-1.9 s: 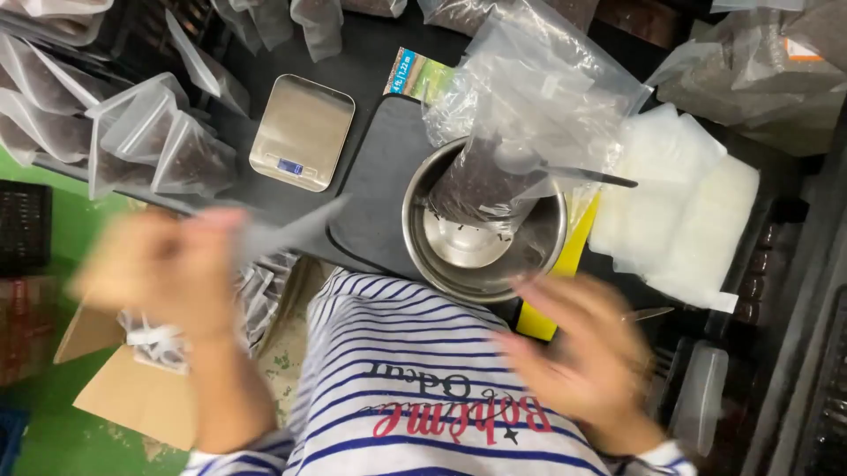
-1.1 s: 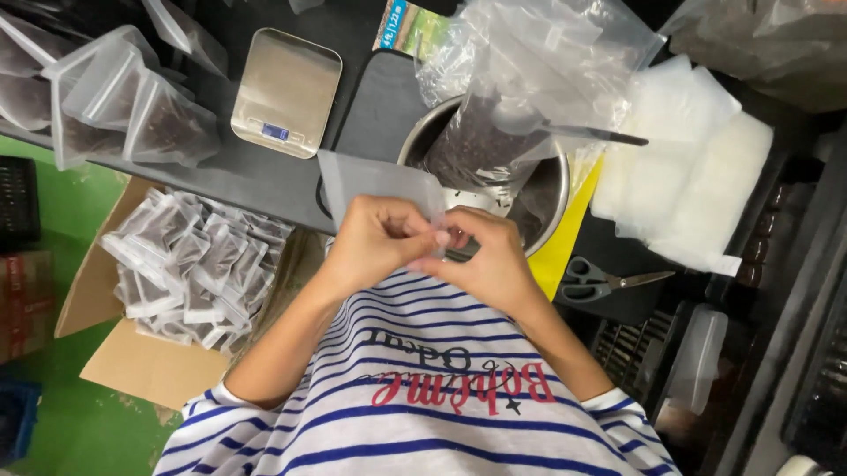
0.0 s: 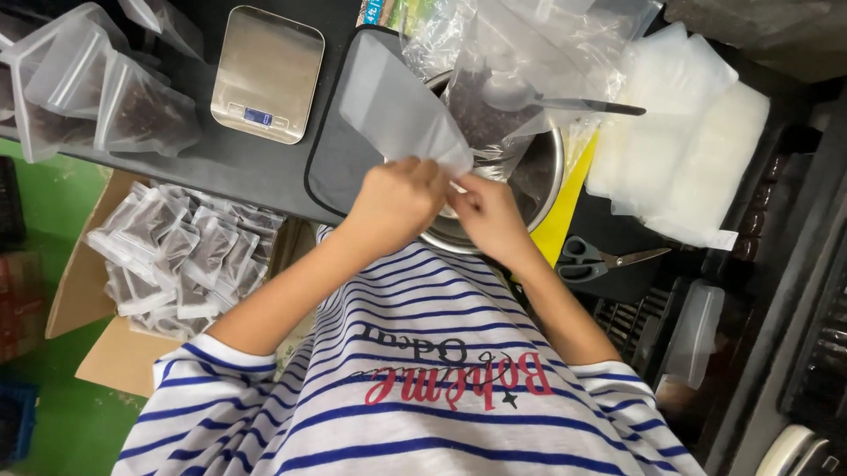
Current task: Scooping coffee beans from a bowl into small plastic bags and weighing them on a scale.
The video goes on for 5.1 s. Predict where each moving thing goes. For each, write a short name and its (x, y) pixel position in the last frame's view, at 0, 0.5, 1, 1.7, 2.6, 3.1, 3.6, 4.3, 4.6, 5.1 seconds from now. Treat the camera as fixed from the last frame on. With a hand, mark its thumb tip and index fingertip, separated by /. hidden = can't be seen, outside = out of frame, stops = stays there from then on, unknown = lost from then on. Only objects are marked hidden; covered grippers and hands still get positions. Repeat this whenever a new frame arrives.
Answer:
small translucent zip pouch: (401, 112) (435, 141) (451, 147) (452, 150) (463, 163) (431, 192) (440, 171) (430, 176) (430, 108) (482, 99)
large metal spoon: (564, 103) (564, 103) (564, 103) (564, 103) (564, 103) (572, 102) (540, 72) (584, 81) (622, 69) (608, 130)
left hand: (439, 184)/(432, 193) (418, 164)/(414, 140) (393, 126)/(371, 98) (396, 127)/(377, 102) (388, 152)/(385, 132) (440, 200)/(439, 150) (413, 138)/(449, 138) (434, 161)/(440, 145) (441, 144)/(424, 59) (514, 142)/(460, 30)
right hand: (450, 193)/(438, 181) (454, 203)/(479, 155) (462, 207)/(497, 159) (459, 211)/(492, 162) (490, 217)/(511, 170) (612, 94)/(619, 88) (561, 67)/(553, 71) (659, 66)/(637, 73) (709, 63)/(684, 66) (690, 199)/(674, 182)

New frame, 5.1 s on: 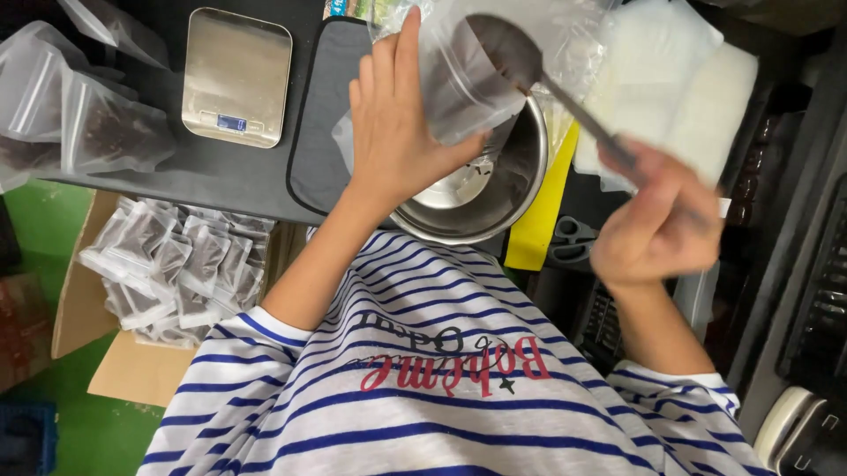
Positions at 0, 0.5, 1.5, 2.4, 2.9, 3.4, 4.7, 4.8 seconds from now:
small translucent zip pouch: (447, 86) (431, 148) (428, 115) (426, 117) (452, 145) (438, 104) (446, 155) (446, 155)
large metal spoon: (576, 112) (518, 65) (576, 57) (565, 50) (554, 98) (602, 54) (539, 102) (540, 105)
left hand: (486, 127)/(415, 14) (446, 152)/(408, 109) (448, 146)/(410, 73) (454, 152)/(401, 77) (480, 161)/(418, 106) (458, 145)/(416, 61) (467, 173)/(429, 118) (470, 174)/(431, 119)
right hand: (667, 179)/(650, 161) (530, 60)/(518, 57) (664, 37)/(633, 46) (599, 47)/(587, 44) (599, 80)/(578, 85) (696, 39)/(664, 46) (582, 83)/(562, 88) (585, 82)/(566, 89)

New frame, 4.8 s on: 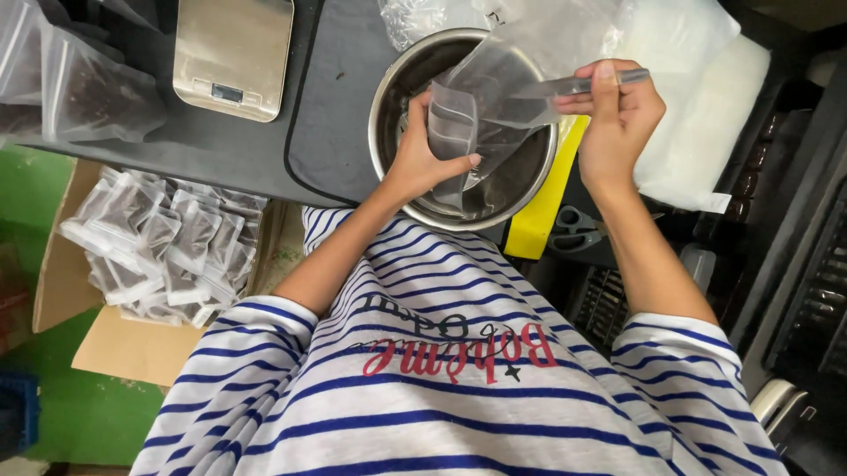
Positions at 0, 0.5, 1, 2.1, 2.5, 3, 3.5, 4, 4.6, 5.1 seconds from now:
small translucent zip pouch: (453, 136) (470, 99) (499, 74) (465, 112) (483, 67) (415, 72) (207, 21) (205, 26) (205, 25) (389, 88)
large metal spoon: (556, 87) (643, 56) (656, 93) (611, 49) (708, 22) (760, 65) (683, 49) (721, 45) (708, 53) (492, 134)
left hand: (477, 158)/(438, 97) (479, 143)/(452, 47) (513, 122)/(480, 7) (483, 145)/(449, 63) (497, 113)/(458, 19) (433, 94)/(396, 19) (226, 4)/outside (237, 18)/outside (245, 11)/outside (418, 119)/(394, 16)
right hand: (607, 65)/(585, 71) (734, 52)/(705, 54) (771, 129)/(741, 114) (705, 37)/(673, 42) (835, 39)/(793, 36) (843, 168)/(834, 127) (785, 115)/(762, 84) (806, 136)/(784, 96) (801, 144)/(777, 103) (548, 194)/(533, 174)

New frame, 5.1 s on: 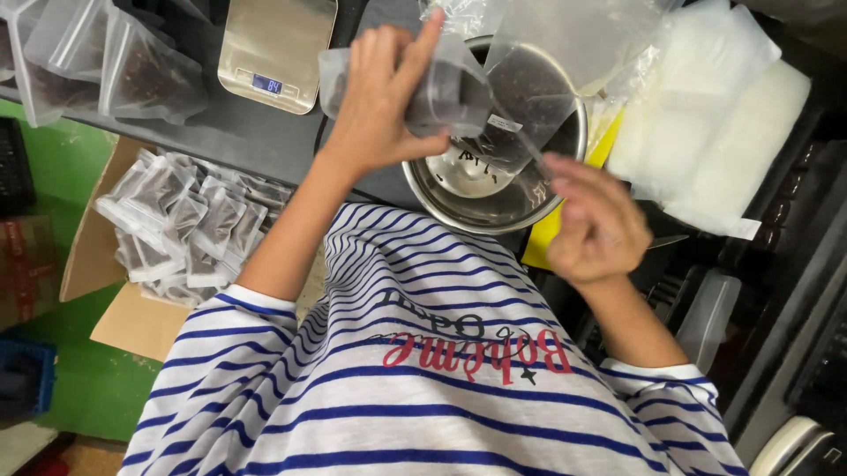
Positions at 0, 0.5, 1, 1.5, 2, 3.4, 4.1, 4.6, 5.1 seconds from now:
small translucent zip pouch: (423, 90) (459, 94) (473, 80) (266, 16) (258, 12) (319, 18) (413, 45) (478, 44) (340, 22)
large metal spoon: (523, 139) (610, 119) (671, 87) (666, 47) (712, 70) (640, 74) (618, 74) (719, 42) (745, 72)
left hand: (448, 123)/(436, 21) (470, 147)/(461, 16) (488, 136)/outside outside (292, 24)/outside (358, 32)/outside (444, 87)/outside (492, 110)/outside (367, 27)/outside
right hand: (574, 202)/(560, 181) (713, 131)/(692, 129) (782, 111)/(752, 109) (695, 149)/(693, 121) (743, 178)/(746, 149) (735, 67)/(704, 71) (697, 68)/(675, 69) (842, 88)/(814, 75) (833, 174)/(824, 140)

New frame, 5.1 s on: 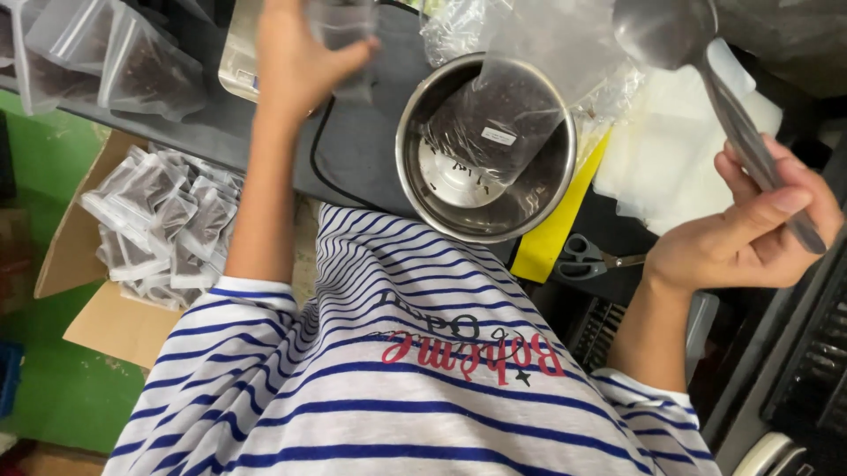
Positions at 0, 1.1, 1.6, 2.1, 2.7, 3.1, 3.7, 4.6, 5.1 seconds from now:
small translucent zip pouch: (344, 33) (274, 36) (274, 36) (273, 36) (397, 47) (446, 54) (266, 28) (276, 47) (276, 47)
large metal spoon: (721, 99) (667, 118) (648, 104) (562, 97) (665, 74) (643, 103) (665, 94) (658, 96) (598, 58)
left hand: (370, 39)/outside (223, 71)/(213, 58) (251, 42)/(237, 24) (303, 35)/outside (426, 78)/outside (467, 100)/outside (301, 17)/outside (260, 82)/(211, 48) (276, 69)/(204, 25)
right hand: (799, 195)/(791, 164) (761, 197)/(749, 170) (737, 168)/(723, 147) (618, 73)/(597, 80) (769, 93)/(742, 89) (687, 212)/(689, 187) (762, 172)/(747, 145) (756, 165)/(741, 140) (663, 75)/(639, 66)

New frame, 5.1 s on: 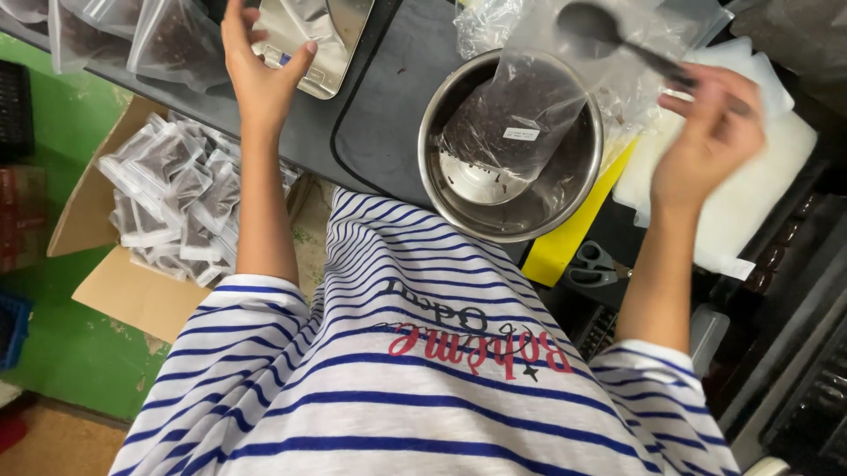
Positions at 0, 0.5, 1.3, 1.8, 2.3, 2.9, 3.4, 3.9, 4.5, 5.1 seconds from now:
small translucent zip pouch: (310, 20) (333, 11) (461, 38) (424, 28) (311, 13) (313, 25) (313, 25) (376, 81) (471, 166) (443, 190)
large metal spoon: (648, 58) (611, 88) (708, 65) (736, 84) (696, 86) (689, 92) (689, 95) (598, 86) stops
left hand: (308, 46)/outside (364, 10)/outside (487, 83)/outside (458, 56)/outside (342, 14)/outside (289, 56)/(254, 26) (305, 41)/(268, 10) unknown
right hand: (714, 82)/(688, 71) (681, 61)/(662, 68) (812, 95)/(782, 88) (800, 172)/(797, 132) (785, 161)/(769, 135) (780, 160)/(765, 137) (775, 158)/(764, 135) (679, 131)/(704, 122) (454, 197)/(498, 113) (453, 190)/(463, 192)

